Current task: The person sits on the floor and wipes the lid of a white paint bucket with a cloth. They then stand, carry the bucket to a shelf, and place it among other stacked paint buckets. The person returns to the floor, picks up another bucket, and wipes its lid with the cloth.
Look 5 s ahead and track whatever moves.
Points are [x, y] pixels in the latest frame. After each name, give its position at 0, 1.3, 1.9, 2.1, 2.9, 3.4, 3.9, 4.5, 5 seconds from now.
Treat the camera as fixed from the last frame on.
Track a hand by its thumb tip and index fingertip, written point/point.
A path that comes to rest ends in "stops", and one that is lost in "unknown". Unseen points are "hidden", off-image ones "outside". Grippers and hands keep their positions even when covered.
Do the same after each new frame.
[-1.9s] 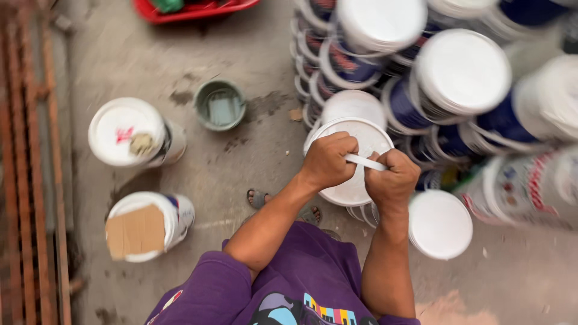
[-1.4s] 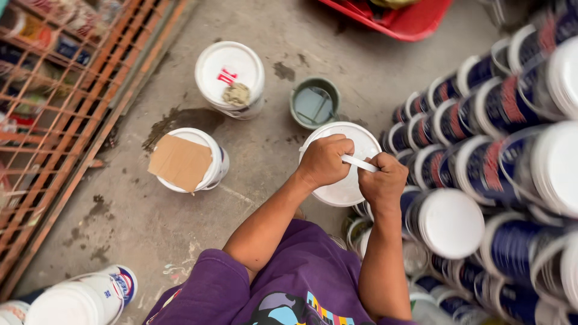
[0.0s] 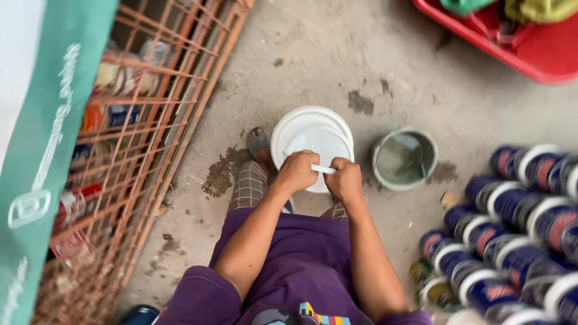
white-lidded paint bucket: [318, 159] [322, 151] [321, 153] [319, 155] [319, 156] [318, 153] [307, 157] stops
beige cloth: [318, 182] [318, 182] [318, 182] [318, 182] [318, 182] [318, 182] [318, 182] [327, 181] [334, 180]
left hand: [314, 171]/[320, 168] [317, 160]/[317, 155] [308, 176]/[308, 173] [307, 176]/[307, 175] [302, 169]/[297, 158] [309, 166]/[305, 153] [298, 169]/[295, 158] [308, 182]/[307, 174] [325, 205]/[331, 202]
right hand: [328, 171]/[333, 174] [336, 151]/[337, 147] [312, 173]/[329, 162] [309, 181]/[326, 172] [314, 172]/[333, 168] [311, 164]/[339, 158] [311, 166]/[335, 161] [316, 175]/[333, 171] [334, 184]/[342, 180]

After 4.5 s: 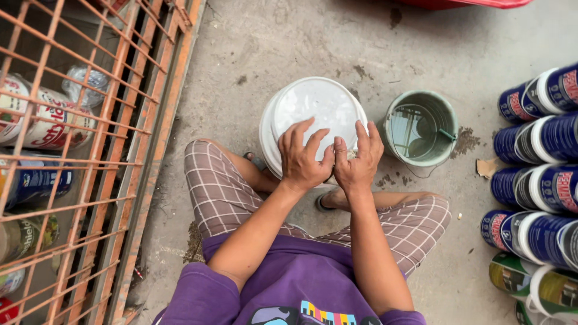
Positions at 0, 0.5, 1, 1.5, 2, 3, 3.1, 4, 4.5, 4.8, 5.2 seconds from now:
white-lidded paint bucket: [318, 122] [314, 120] [314, 120] [314, 120] [314, 120] [310, 115] [308, 115] [312, 115] [311, 116] [315, 116] [310, 115]
beige cloth: [360, 158] [375, 153] [359, 154] [393, 162] [335, 117] [322, 135] [315, 117] [321, 100] [303, 137] [331, 107] [313, 76]
left hand: [331, 147]/[327, 132] [368, 174]/[373, 168] [345, 176]/[349, 157] [380, 175]/[385, 168] [320, 132]/[320, 109] [299, 114]/[298, 107] [295, 109]/[293, 97] [289, 110]/[296, 97] [290, 99]/[300, 80] [293, 97]/[306, 75] [276, 96]/[291, 75]
right hand: [336, 140]/[358, 123] [360, 162]/[367, 153] [347, 169]/[355, 158] [385, 163]/[408, 146] [327, 119]/[359, 97] [326, 150]/[329, 145] [321, 119]/[327, 114] [328, 102]/[341, 85] [311, 158]/[306, 149] [304, 130]/[303, 121] [314, 101]/[316, 83]

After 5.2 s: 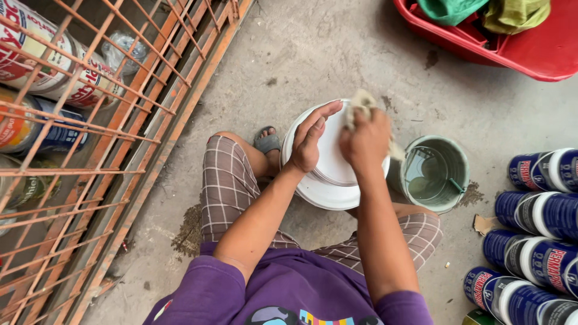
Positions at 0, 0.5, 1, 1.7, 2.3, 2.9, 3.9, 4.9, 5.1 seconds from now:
beige cloth: [364, 113] [360, 174] [382, 149] [334, 123] [350, 134] [353, 152] [354, 122] [362, 158] [342, 192]
left hand: [320, 120]/[339, 103] [326, 121]/[344, 110] [352, 147]/[360, 129] [320, 128]/[336, 111] [333, 130]/[346, 113] [318, 124]/[336, 106] [334, 130]/[345, 115] [354, 149]/[354, 126] [349, 145]/[351, 124]
right hand: [348, 128]/[355, 112] [365, 190]/[359, 187] [361, 161]/[381, 158] [322, 153]/[325, 128] [334, 154]/[332, 137] [319, 160]/[319, 151] [331, 146]/[338, 122] [344, 165]/[362, 173] [342, 170]/[351, 172]

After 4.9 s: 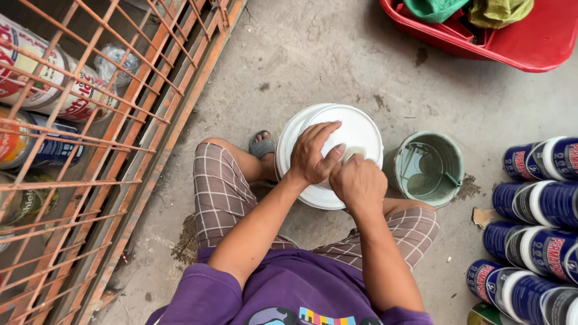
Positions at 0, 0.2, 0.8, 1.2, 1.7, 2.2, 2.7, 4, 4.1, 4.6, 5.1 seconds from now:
beige cloth: [353, 156] [335, 191] [340, 116] [345, 166] [343, 128] [362, 124] [336, 126] [320, 145] [318, 132] [317, 154] [318, 127]
left hand: [343, 147]/[341, 124] [337, 144]/[339, 123] [312, 138]/[324, 115] [291, 135]/[310, 113] [309, 138]/[324, 120] [315, 139]/[328, 122] [321, 140]/[329, 121] [295, 133]/[317, 116] [296, 131]/[312, 112] [296, 134]/[307, 118] [294, 126]/[299, 112]
right hand: [335, 164]/[354, 171] [333, 169]/[343, 171] [328, 129]/[331, 111] [314, 176]/[311, 165] [325, 148]/[324, 129] [350, 141]/[367, 135] [331, 148]/[339, 135] [328, 136]/[322, 125] [322, 134]/[333, 103] [320, 170]/[315, 144] [311, 135]/[321, 110]

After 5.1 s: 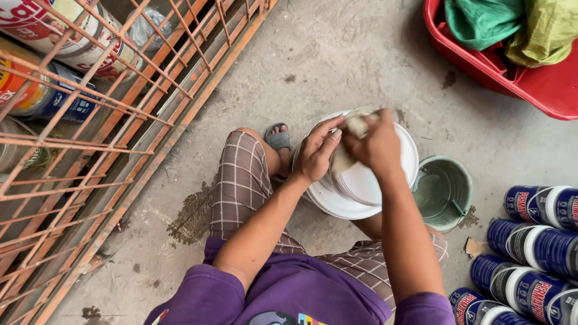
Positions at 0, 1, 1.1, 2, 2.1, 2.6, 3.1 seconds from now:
white-lidded paint bucket: [373, 163] [381, 151] [384, 151] [381, 149] [380, 148] [383, 159] [380, 164]
beige cloth: [353, 135] [396, 124] [377, 125] [364, 123] [362, 121] [387, 116] [401, 161]
left hand: [339, 133]/[345, 119] [367, 117]/[373, 104] [376, 113]/[383, 100] [360, 101]/[368, 97] [357, 99]/[368, 98] [389, 124]/[389, 114] [391, 127]/[381, 118]
right hand: [345, 142]/[360, 119] [394, 123]/[406, 122] [367, 131]/[379, 125] [359, 149]/[355, 146] [355, 150]/[351, 148] [382, 137]/[383, 123] [398, 169]/[405, 158]

